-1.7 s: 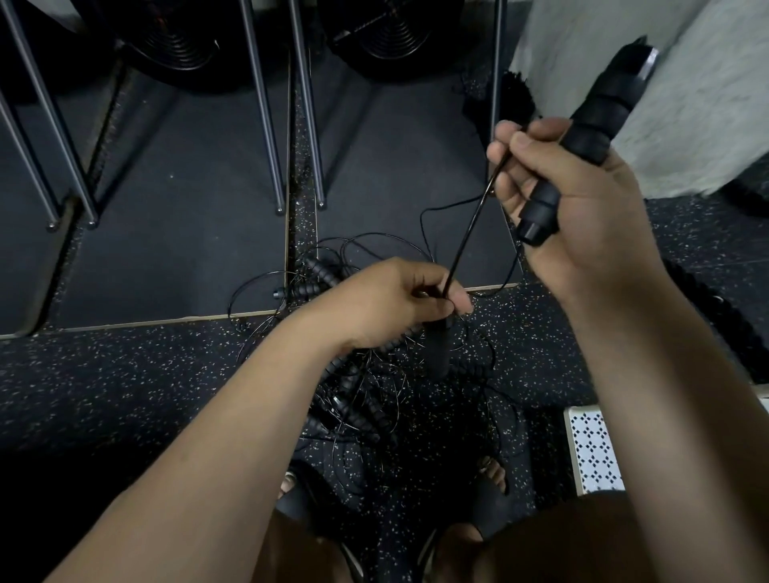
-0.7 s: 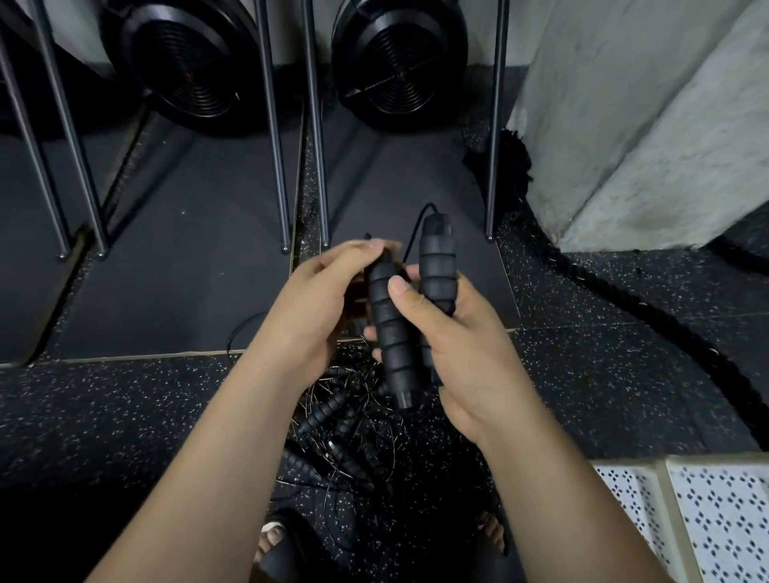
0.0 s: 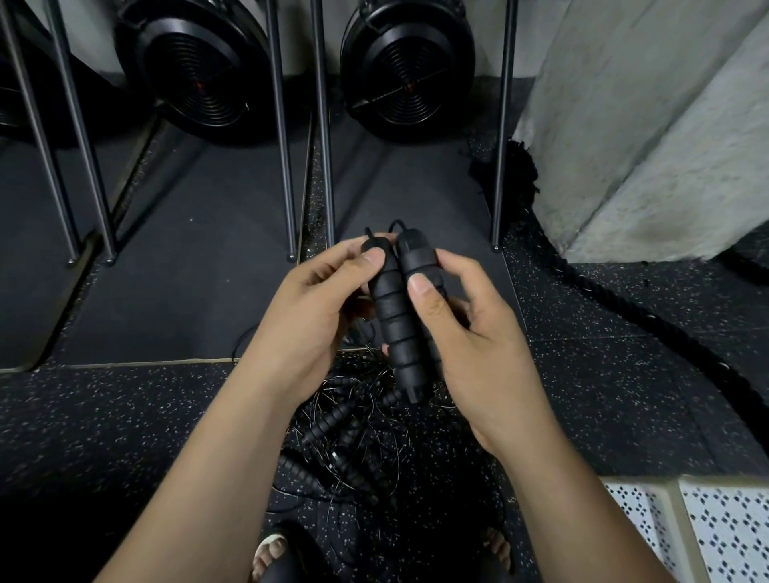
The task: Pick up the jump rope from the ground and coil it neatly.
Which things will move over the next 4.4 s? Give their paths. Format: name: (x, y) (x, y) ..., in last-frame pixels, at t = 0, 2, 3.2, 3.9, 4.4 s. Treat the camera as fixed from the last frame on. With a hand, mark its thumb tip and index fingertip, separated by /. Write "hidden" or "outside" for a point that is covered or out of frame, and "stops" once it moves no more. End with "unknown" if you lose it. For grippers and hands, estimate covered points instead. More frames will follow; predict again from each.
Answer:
black jump rope with foam handles: (412, 313) (426, 265) (433, 415) (475, 288) (426, 419)
left hand: (377, 258)/(395, 248) (399, 288)/(412, 305) (442, 345)/(396, 347) (437, 304)/(422, 354) (433, 309)/(395, 355)
right hand: (418, 280)/(417, 252) (400, 321)/(423, 284) (466, 465)/(432, 422) (460, 323)/(485, 279) (453, 473)/(406, 408)

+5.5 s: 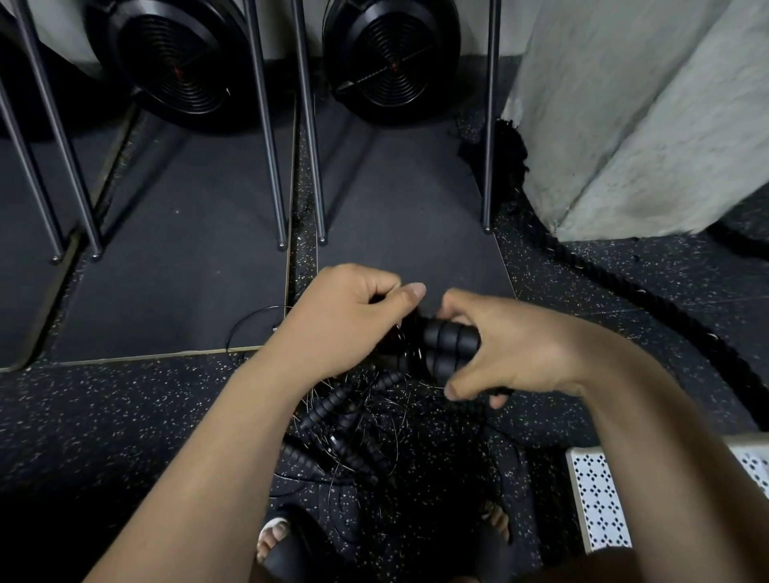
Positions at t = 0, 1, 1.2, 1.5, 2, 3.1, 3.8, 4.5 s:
black jump rope with foam handles: (430, 349) (450, 229) (449, 256) (429, 347) (416, 288) (397, 395) (463, 221) (411, 366)
left hand: (422, 286)/(381, 328) (419, 264)/(419, 329) (429, 303)/(410, 343) (419, 288)/(398, 335) (383, 300)/(380, 317) (421, 268)/(390, 318) (435, 290)/(424, 341) (446, 349)/(409, 339)
right hand: (454, 396)/(438, 340) (440, 279)/(468, 228) (444, 302)/(473, 257) (437, 391)/(437, 337) (449, 363)/(435, 290) (458, 440)/(421, 359) (462, 252)/(487, 219) (435, 373)/(432, 341)

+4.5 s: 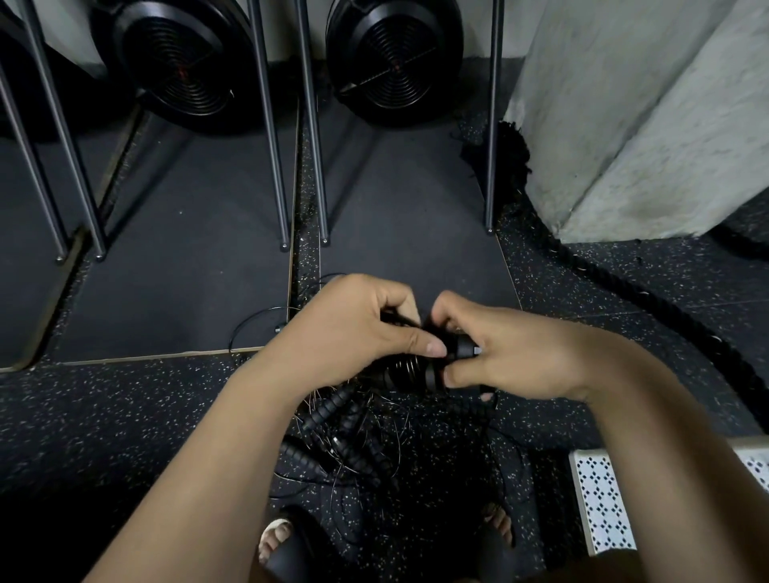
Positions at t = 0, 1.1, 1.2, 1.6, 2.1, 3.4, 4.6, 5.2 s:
black jump rope with foam handles: (417, 367) (440, 221) (435, 230) (449, 272) (482, 233) (444, 229) (384, 266) (376, 276)
left hand: (452, 350)/(415, 340) (433, 261)/(445, 295) (434, 275)/(433, 304) (415, 316)/(415, 329) (415, 295)/(423, 312) (374, 254)/(399, 254) (351, 196)/(374, 230) (319, 179)/(364, 234)
right hand: (441, 374)/(438, 342) (467, 248)/(460, 225) (456, 252)/(467, 227) (434, 324)/(437, 277) (450, 271)/(469, 231) (424, 262)/(446, 215) (410, 291)/(408, 303) (391, 290)/(388, 288)

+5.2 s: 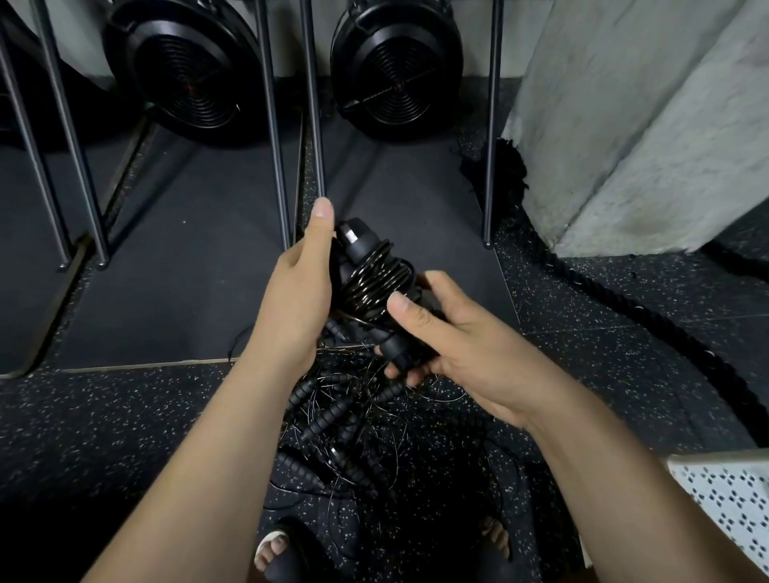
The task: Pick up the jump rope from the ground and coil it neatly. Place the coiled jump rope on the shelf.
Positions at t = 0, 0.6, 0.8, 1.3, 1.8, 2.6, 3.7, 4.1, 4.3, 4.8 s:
black jump rope with foam handles: (381, 288) (724, 292) hidden hidden hidden hidden hidden hidden hidden hidden
left hand: (329, 197)/(369, 249) (716, 112)/(677, 194) unknown
right hand: (395, 303)/(392, 300) outside/(708, 226) unknown

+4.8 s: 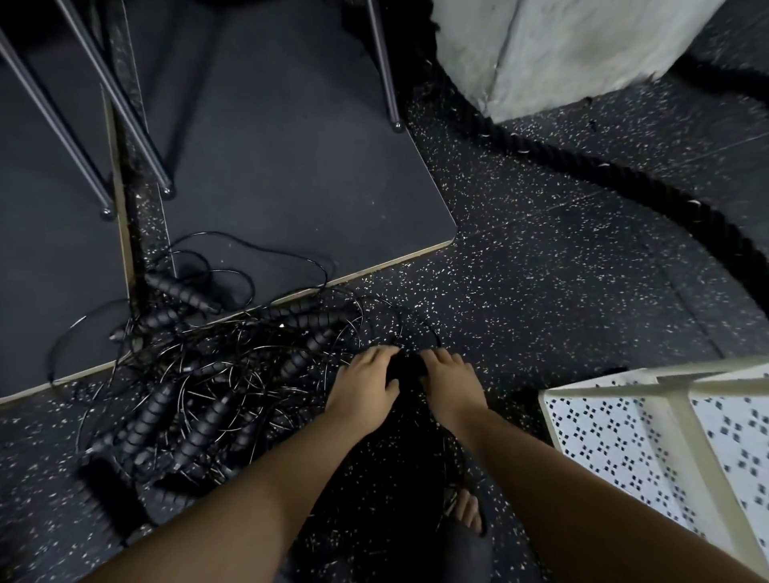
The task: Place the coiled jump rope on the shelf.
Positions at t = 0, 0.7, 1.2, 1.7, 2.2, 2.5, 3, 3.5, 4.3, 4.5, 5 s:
black jump rope with foam handles: (408, 367) (397, 348) (327, 241) (85, 230) outside outside outside outside outside outside outside
left hand: (397, 378)/(397, 344) (368, 358)/(364, 363) (272, 319)/(264, 339) (8, 230)/(35, 283) unknown
right hand: (427, 377)/(423, 355) (422, 343)/(433, 343) (334, 196)/(352, 211) outside/(19, 133) outside unknown

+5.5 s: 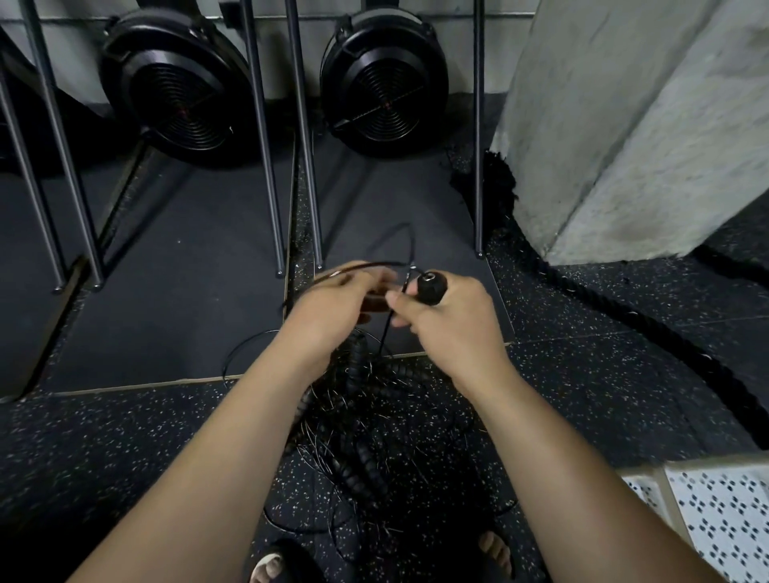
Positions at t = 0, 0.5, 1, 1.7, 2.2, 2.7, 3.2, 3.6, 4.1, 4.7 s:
black jump rope with foam handles: (425, 287) (492, 276) (439, 291) (457, 301) (473, 309) (427, 291) (489, 296) (469, 317) (495, 304) (509, 297)
left hand: (374, 269)/(395, 276) (409, 329)/(409, 338) (391, 271)/(403, 287) (399, 294)/(425, 303) (414, 299)/(417, 309) (377, 251)/(386, 251) (428, 311)/(428, 332) (421, 301)/(419, 312) (360, 299)/(384, 299) (384, 329)/(387, 350)
right hand: (394, 296)/(401, 306) (464, 225)/(463, 234) (412, 311)/(409, 297) (428, 255)/(427, 268) (443, 275)/(446, 263) (394, 313)/(398, 305) (474, 243)/(480, 239) (433, 279)/(437, 277) (473, 252)/(471, 257) (498, 238)/(495, 236)

